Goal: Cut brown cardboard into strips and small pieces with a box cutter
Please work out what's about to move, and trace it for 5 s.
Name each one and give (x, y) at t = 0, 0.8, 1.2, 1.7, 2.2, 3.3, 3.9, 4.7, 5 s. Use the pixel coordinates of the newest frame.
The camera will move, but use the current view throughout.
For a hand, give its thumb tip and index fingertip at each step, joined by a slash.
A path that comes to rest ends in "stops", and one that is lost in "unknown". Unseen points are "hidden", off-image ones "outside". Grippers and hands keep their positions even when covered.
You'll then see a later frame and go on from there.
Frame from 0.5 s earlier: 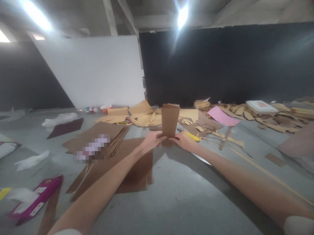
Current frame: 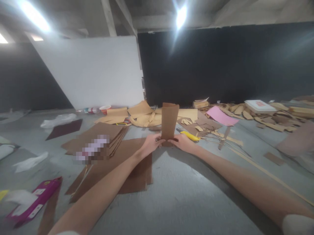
stack of brown cardboard strips: (169, 125) (173, 124) (174, 127) (175, 127) (168, 141) (170, 150) (173, 167) (165, 162) (164, 162)
left hand: (166, 140)/(165, 142) (168, 143)/(167, 143) (168, 145)/(167, 144) (166, 145)/(167, 145) (168, 139)/(166, 145) (173, 146)/(162, 150) (170, 140)/(165, 148) (165, 139)/(164, 131) (175, 154)/(174, 143)
right hand: (168, 140)/(172, 146) (169, 137)/(175, 147) (172, 134)/(177, 146) (175, 131)/(178, 143) (171, 136)/(176, 148) (180, 127)/(182, 136) (174, 132)/(178, 140) (172, 135)/(176, 143) (174, 137)/(175, 141)

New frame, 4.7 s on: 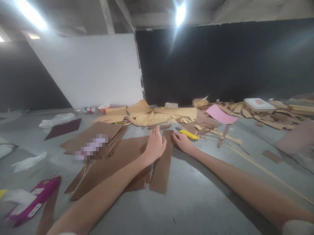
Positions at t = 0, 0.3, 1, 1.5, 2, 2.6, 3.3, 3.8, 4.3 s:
stack of brown cardboard strips: (163, 161) (163, 161) (162, 159) (162, 160) (163, 159) (166, 155) (160, 147) (164, 140) (163, 140)
left hand: (164, 138)/(163, 130) (174, 153)/(173, 142) (171, 151)/(174, 141) (171, 149)/(174, 141) (168, 141)/(164, 131) (164, 134)/(163, 139) (151, 129)/(152, 132) (164, 142)/(167, 133) (164, 144)/(170, 142)
right hand: (171, 134)/(175, 141) (173, 136)/(174, 139) (176, 136)/(173, 137) (177, 136)/(174, 137) (174, 132)/(175, 134) (171, 132)/(174, 140) (164, 143)/(168, 149) (171, 140)/(172, 142) (188, 135)/(190, 134)

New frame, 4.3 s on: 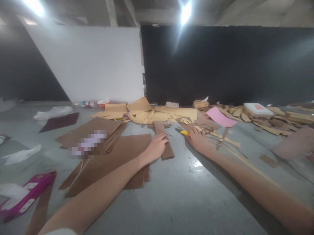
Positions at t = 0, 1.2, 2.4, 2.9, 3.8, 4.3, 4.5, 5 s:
yellow box cutter: (185, 133) (192, 172) (190, 170) (189, 169) (199, 168) (203, 168) (201, 170) (195, 169)
left hand: (164, 143)/(170, 142) (173, 151)/(174, 151) (173, 158)/(178, 155) (174, 158)/(179, 157) (173, 159)/(178, 156) (174, 159)/(177, 157) (174, 158)/(177, 158) (174, 156)/(176, 157)
right hand: (188, 135)/(190, 134) (194, 174)/(194, 173) (190, 175)/(184, 164) (191, 173)/(184, 163) unknown

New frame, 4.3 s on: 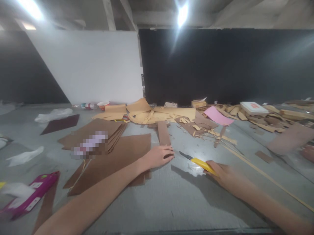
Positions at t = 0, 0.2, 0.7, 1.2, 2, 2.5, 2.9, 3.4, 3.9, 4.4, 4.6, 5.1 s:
yellow box cutter: (200, 163) (199, 166) (193, 165) (197, 169) (203, 155) (177, 144) (175, 145) (174, 146) (189, 159) (190, 163) stops
left hand: (173, 158)/(176, 155) (173, 157)/(176, 156) (173, 155)/(176, 155) (173, 158)/(176, 155) (171, 155)/(176, 152) (171, 153)/(175, 153) (171, 153)/(175, 154) (169, 157)/(173, 155) (168, 154)/(172, 154) (170, 157)/(170, 158) (171, 157)/(174, 157) (171, 157)/(176, 154)
right hand: (206, 173)/(207, 172) (204, 174)/(208, 173) (199, 172)/(202, 171) (203, 174)/(206, 174) (200, 164)/(205, 164) (174, 156)/(177, 150) (172, 156)/(175, 151) (172, 154)/(176, 152) (191, 163)/(194, 163) (193, 168)/(187, 160) (194, 167)/(185, 159) (192, 167)/(184, 160)

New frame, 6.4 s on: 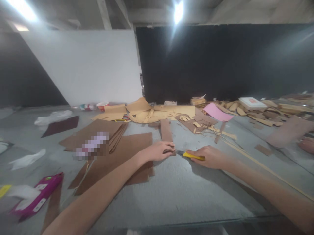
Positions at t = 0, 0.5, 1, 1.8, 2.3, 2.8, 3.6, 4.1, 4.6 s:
yellow box cutter: (190, 155) hidden hidden (187, 150) (188, 151) (185, 149) (186, 147) (186, 147) (188, 151)
left hand: (173, 154)/(177, 153) (173, 154)/(178, 149) (172, 153)/(177, 149) (174, 151)/(175, 151) (173, 151)/(176, 146) (173, 151)/(175, 145) (173, 151)/(175, 142) (173, 151)/(175, 144) (175, 156)/(176, 149)

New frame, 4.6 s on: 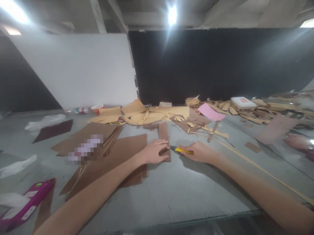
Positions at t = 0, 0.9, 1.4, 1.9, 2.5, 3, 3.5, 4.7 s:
stack of brown cardboard strips: (164, 140) (164, 144) (163, 144) (163, 145) (164, 147) (163, 156) stops
left hand: (169, 156)/(170, 149) (171, 156)/(171, 143) (172, 156)/(172, 143) (172, 156)/(169, 140) (172, 157)/(170, 145) (172, 156)/(170, 141) stops

